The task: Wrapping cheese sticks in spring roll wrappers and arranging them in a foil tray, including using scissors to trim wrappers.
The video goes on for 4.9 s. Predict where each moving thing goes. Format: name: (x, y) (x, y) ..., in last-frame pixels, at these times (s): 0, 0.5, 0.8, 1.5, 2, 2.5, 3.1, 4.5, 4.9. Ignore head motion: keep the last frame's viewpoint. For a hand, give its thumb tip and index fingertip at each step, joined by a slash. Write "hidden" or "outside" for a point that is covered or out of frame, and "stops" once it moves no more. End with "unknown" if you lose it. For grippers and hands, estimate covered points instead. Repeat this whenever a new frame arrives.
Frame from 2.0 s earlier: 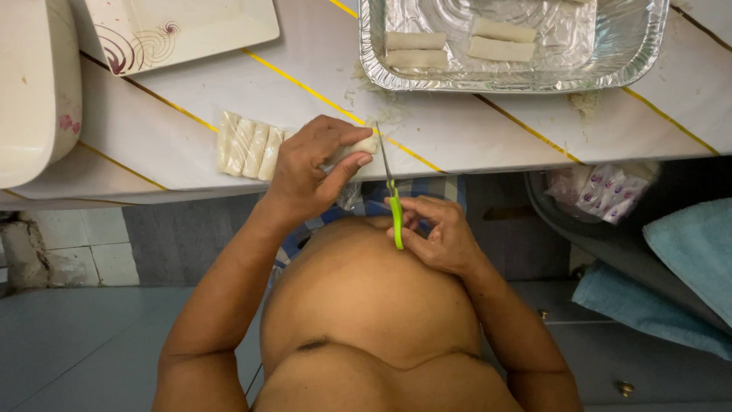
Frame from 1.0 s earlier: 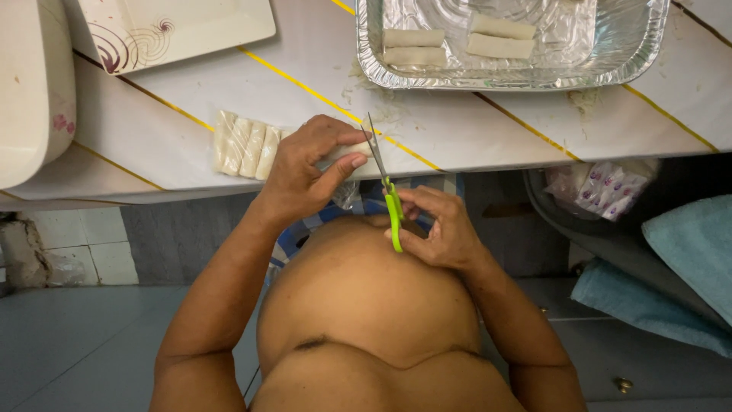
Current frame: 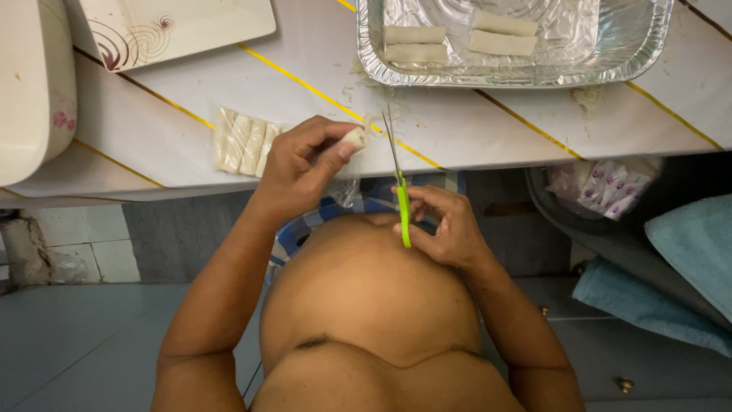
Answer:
wrapped cheese stick: (347, 142) (344, 148) (344, 145) (274, 147) (282, 145) (283, 146) (284, 147) (356, 149) (357, 153)
left hand: (353, 143)/(362, 129) (366, 156)/(360, 127) (365, 152)/(358, 129) (286, 140)/(272, 132) (301, 146)/(271, 136) (304, 147)/(271, 139) (293, 146)/(271, 134) (371, 157)/(367, 134) (375, 160)/(373, 138)

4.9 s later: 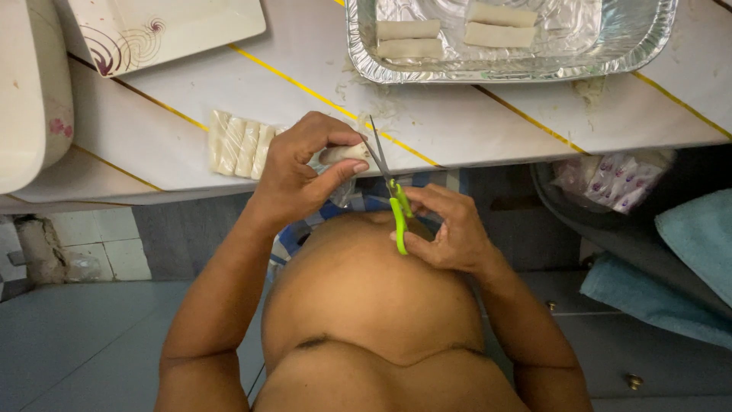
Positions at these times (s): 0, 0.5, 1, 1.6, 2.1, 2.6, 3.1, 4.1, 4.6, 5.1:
right hand: (395, 236)/(398, 195) (390, 234)/(390, 197) (395, 226)/(394, 199) (394, 235)/(395, 196) (395, 235)/(393, 196) (394, 231)/(392, 196) (394, 229)/(389, 197) (390, 235)/(391, 201) stops

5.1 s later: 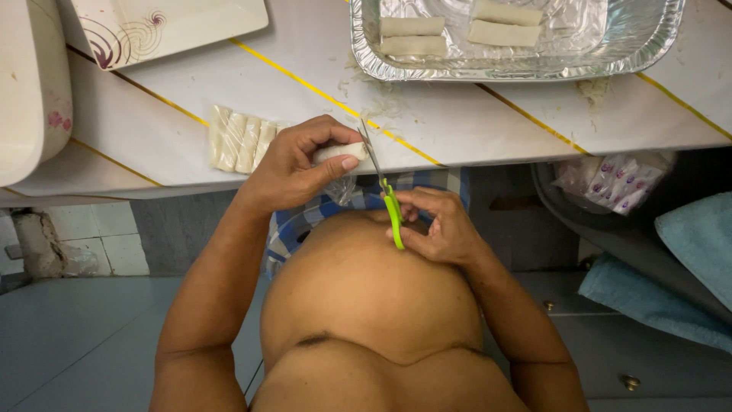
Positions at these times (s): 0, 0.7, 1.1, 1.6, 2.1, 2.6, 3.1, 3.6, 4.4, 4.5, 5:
green-handled scissors: (385, 188) (402, 182) (415, 157) (432, 117) (430, 113) stops
wrapped cheese stick: (341, 153) (339, 142) (334, 124) (253, 141) (272, 146) (272, 144) (273, 145) (289, 149) (399, 173) (390, 182) (364, 199)
clear plastic bag of rolls: (253, 144) (253, 144) (253, 144) (253, 144) (253, 144) (253, 144) (253, 144) (253, 144) (246, 157) (250, 156) (253, 161)
left hand: (356, 159)/(362, 142) (349, 146)/(358, 133) (331, 128)/(340, 117) (258, 139)/(246, 124) (284, 148)/(259, 141) (284, 147)/(259, 138) (287, 152)/(262, 138) (305, 153)/(273, 130) (359, 202)/(327, 187) (357, 198)/(330, 185) (334, 197)/(330, 201)
right hand: (387, 234)/(386, 200) (398, 225)/(401, 189) (433, 195)/(441, 156) (457, 160)/(459, 126) (459, 151)/(450, 124) (404, 162)/(408, 150) (350, 190)/(352, 175) (344, 187)/(347, 159) (400, 195)/(411, 157) (391, 201)/(399, 165) (370, 217)/(367, 189)

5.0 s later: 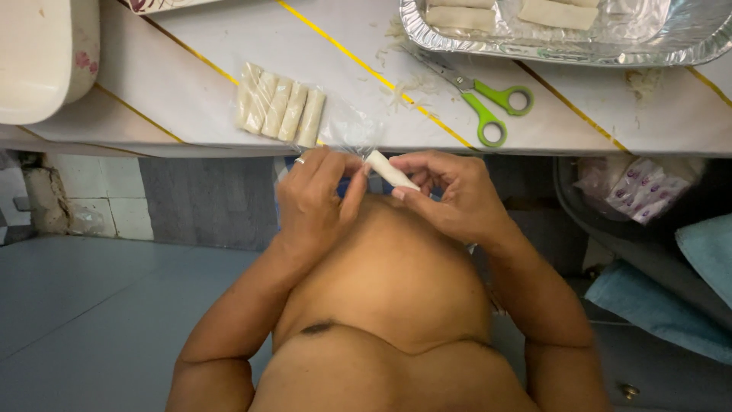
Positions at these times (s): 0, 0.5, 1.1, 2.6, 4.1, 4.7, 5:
wrapped cheese stick: (392, 173) (384, 168) (357, 141) (325, 145) (297, 143) (296, 140) (281, 114)
clear plastic bag of rolls: (294, 111) (285, 115) (279, 113) (253, 122) (231, 125) (223, 120) (219, 121)
left hand: (363, 167)/(358, 170) (364, 177)/(361, 178) (359, 175)/(359, 173) (352, 193)/(352, 191) (346, 206)/(344, 208) (306, 167)/(282, 108) (290, 147)/(287, 80)
right hand: (397, 192)/(396, 162) (390, 184)/(387, 158) (366, 155)/(372, 132) (332, 175)/(336, 145) (308, 161)/(319, 127) (300, 113)/(303, 101) (275, 98)/(267, 86)

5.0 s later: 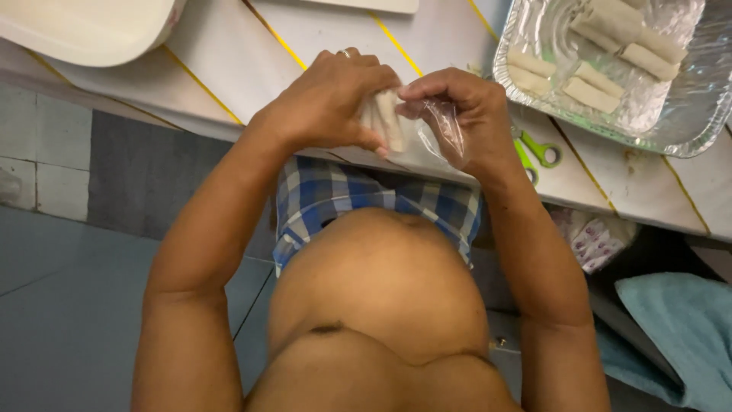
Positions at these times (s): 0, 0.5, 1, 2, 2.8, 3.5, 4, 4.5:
wrapped cheese stick: (390, 121) (391, 110) (390, 117) hidden (362, 107) (357, 124) (366, 122) (371, 133)
clear plastic bag of rolls: (375, 117) (363, 111) (373, 116) (364, 134) (354, 127) (355, 133) (359, 131) (364, 138)
left hand: (377, 152)/(395, 93) (342, 121)/(351, 102) (354, 125)/(363, 102) (376, 118)/(377, 108) (363, 74)/(356, 91) (371, 72)/(367, 88) (368, 53)/(369, 82) (373, 71)/(374, 90)
right hand: (399, 107)/(404, 96) (414, 117)/(422, 104) (397, 129)/(402, 119) (386, 73)/(377, 67) (386, 105)/(388, 98) (378, 120)/(403, 62) (406, 68)/(437, 19) (398, 108)/(418, 43)

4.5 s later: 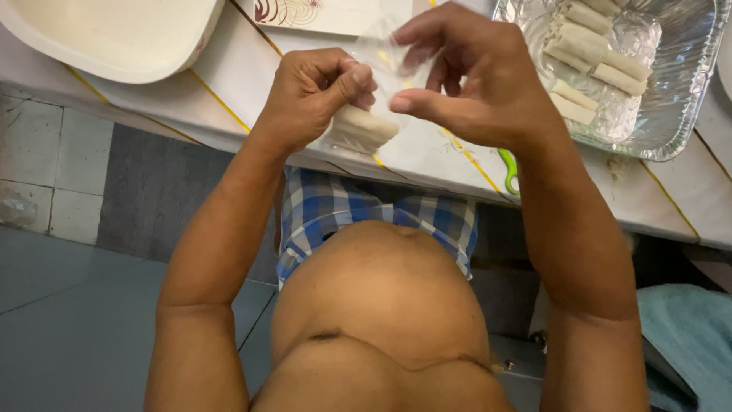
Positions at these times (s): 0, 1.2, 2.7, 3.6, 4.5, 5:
wrapped cheese stick: (369, 122) (365, 116) (392, 170) (410, 172) (415, 199) (410, 176)
clear plastic bag of rolls: (364, 127) (362, 125) (389, 182) (391, 196) (400, 225) (401, 207)
left hand: (371, 70)/(372, 89) (365, 65)/(368, 69) (371, 178)/(391, 162) (394, 162)/(371, 143) (406, 191)/(401, 179) (404, 183)/(386, 148)
right hand: (392, 98)/(407, 44) (381, 73)/(362, 28) (412, 38)/(430, 53) (372, 181)/(366, 171) (391, 209)/(385, 205) (386, 214)/(378, 214)

